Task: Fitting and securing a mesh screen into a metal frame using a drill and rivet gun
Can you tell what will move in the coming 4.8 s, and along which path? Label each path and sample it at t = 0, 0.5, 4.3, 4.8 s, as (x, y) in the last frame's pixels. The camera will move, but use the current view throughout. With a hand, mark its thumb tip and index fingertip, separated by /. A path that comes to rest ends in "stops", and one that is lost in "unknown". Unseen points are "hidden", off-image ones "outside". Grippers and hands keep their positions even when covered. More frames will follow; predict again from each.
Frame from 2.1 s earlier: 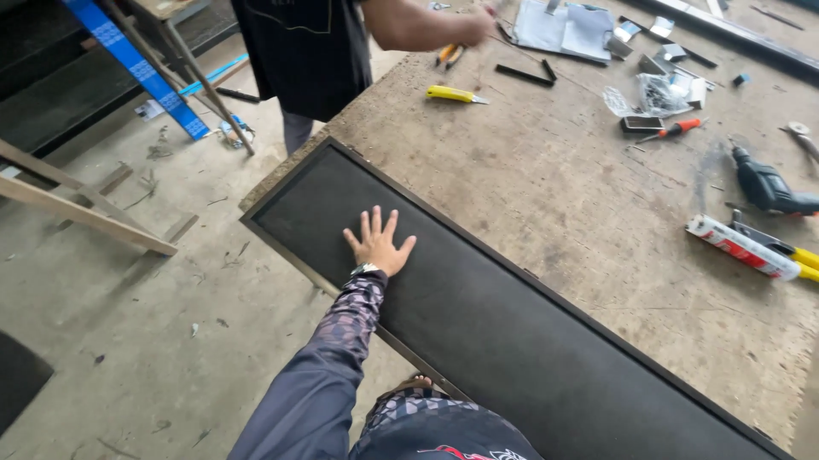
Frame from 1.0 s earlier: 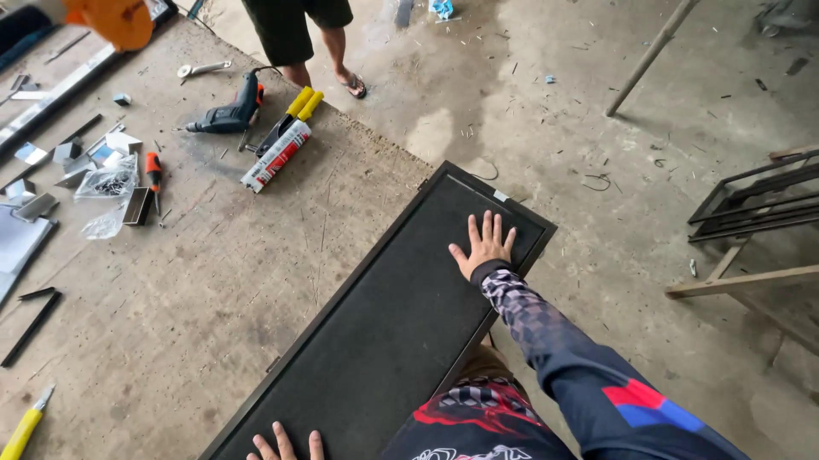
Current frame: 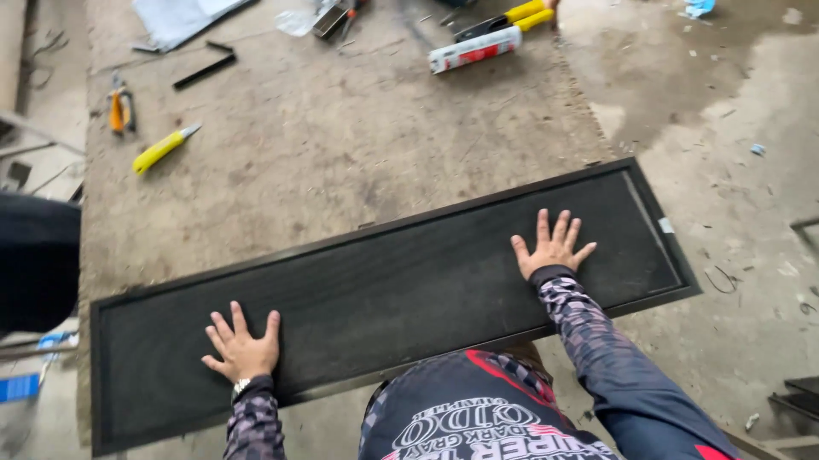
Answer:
left hand: (276, 315)/(234, 305) (229, 328)/(191, 326) (206, 372)/(163, 397) (361, 386)/(315, 335)

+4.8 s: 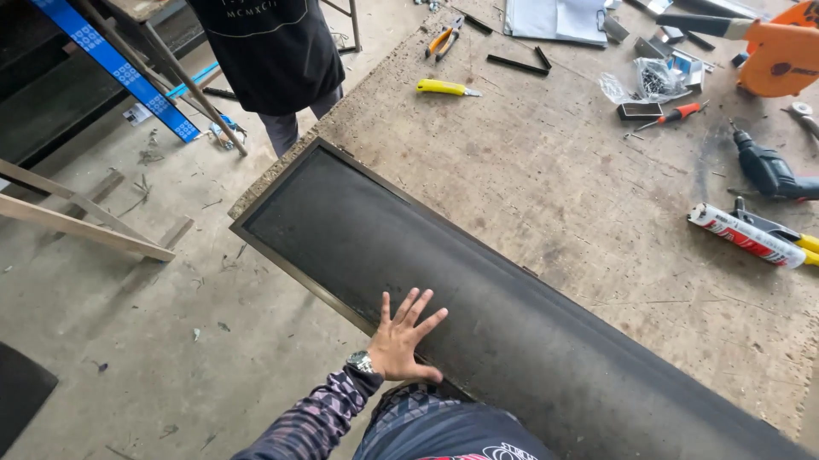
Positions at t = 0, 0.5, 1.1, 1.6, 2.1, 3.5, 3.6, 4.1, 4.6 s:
dark mesh screen sheet: (493, 332) (488, 322) (502, 327) (512, 333) (509, 325) (463, 304) (449, 303) (484, 336) (507, 326)
left hand: (442, 380)/(445, 310) (459, 329)/(461, 319) (455, 340)/(434, 314) (411, 291)/(390, 280) (458, 264)/(427, 264) (375, 179)/(354, 157) (389, 161)/(377, 164) (383, 213)/(391, 201) (371, 249)/(337, 238)

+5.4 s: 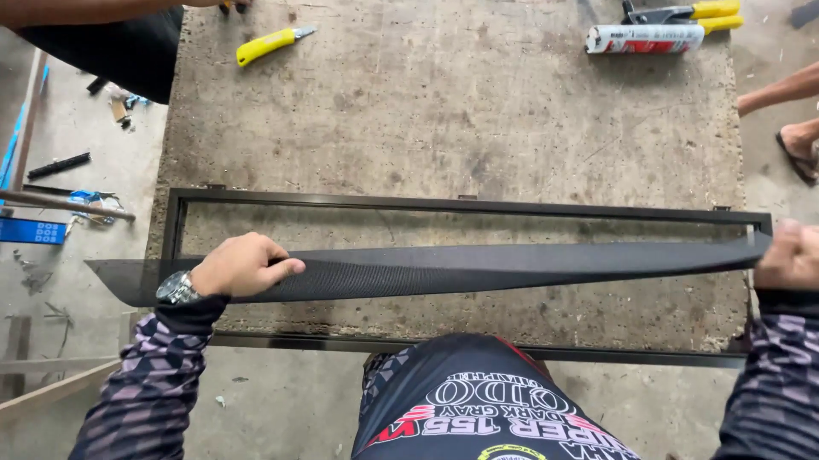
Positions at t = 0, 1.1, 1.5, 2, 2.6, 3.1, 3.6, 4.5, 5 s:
dark mesh screen sheet: (448, 270) (457, 275) (470, 272) (446, 274) (412, 254) (461, 283) (453, 288) (450, 279) (477, 285)
left hand: (302, 266)/(270, 279) (254, 239)/(198, 261) (268, 237)/(207, 259) (248, 237)/(216, 233) (500, 280)/(507, 252) (503, 257)/(496, 220) (505, 258)/(493, 239) (493, 265)/(484, 234) (179, 338)/(89, 350)

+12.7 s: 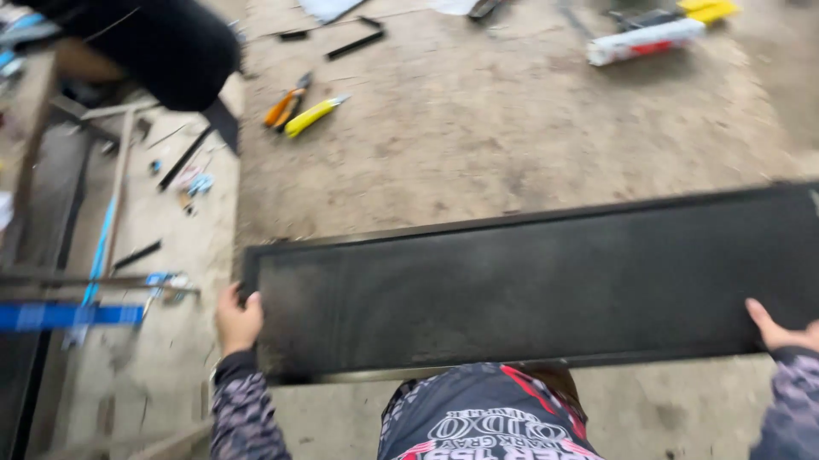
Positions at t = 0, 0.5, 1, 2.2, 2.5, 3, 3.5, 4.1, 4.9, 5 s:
left hand: (255, 293)/(239, 279) (320, 289)/(293, 274) (435, 291)/(413, 258) (398, 289)/(374, 259) (499, 315)/(487, 274) (524, 313)/(501, 282) (519, 311)/(493, 280) (588, 323)/(565, 284) (461, 302)/(428, 290) (460, 304)/(428, 292)

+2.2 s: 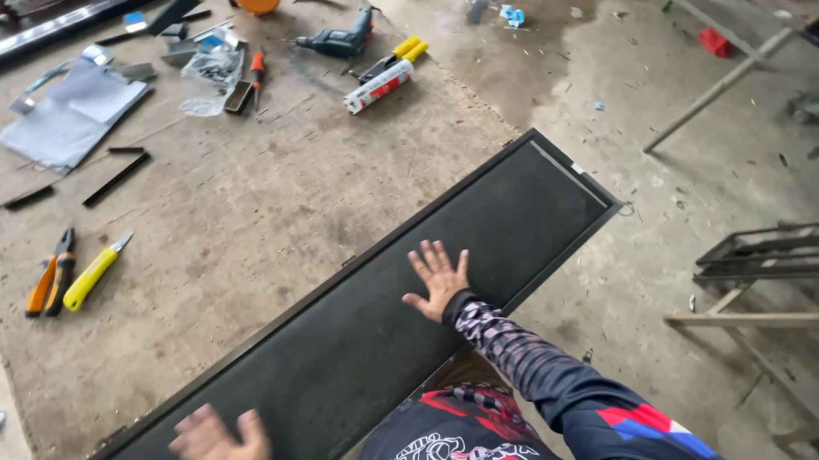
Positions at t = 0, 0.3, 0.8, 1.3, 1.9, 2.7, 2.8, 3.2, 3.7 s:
left hand: (273, 402)/(229, 389) (382, 360)/(352, 330) (401, 344)/(367, 330) (398, 344)/(361, 332) (452, 319)/(418, 299) (341, 372)/(306, 381) (342, 374)/(307, 383) (348, 370)/(310, 381) (346, 372)/(311, 376)
right hand: (404, 294)/(413, 251) (408, 300)/(407, 260) (537, 192)/(551, 165) (542, 198)/(556, 169) (476, 252)/(466, 215) (473, 249)/(464, 216) (474, 249)/(464, 216) (476, 247)/(466, 212) (478, 247)/(470, 209)

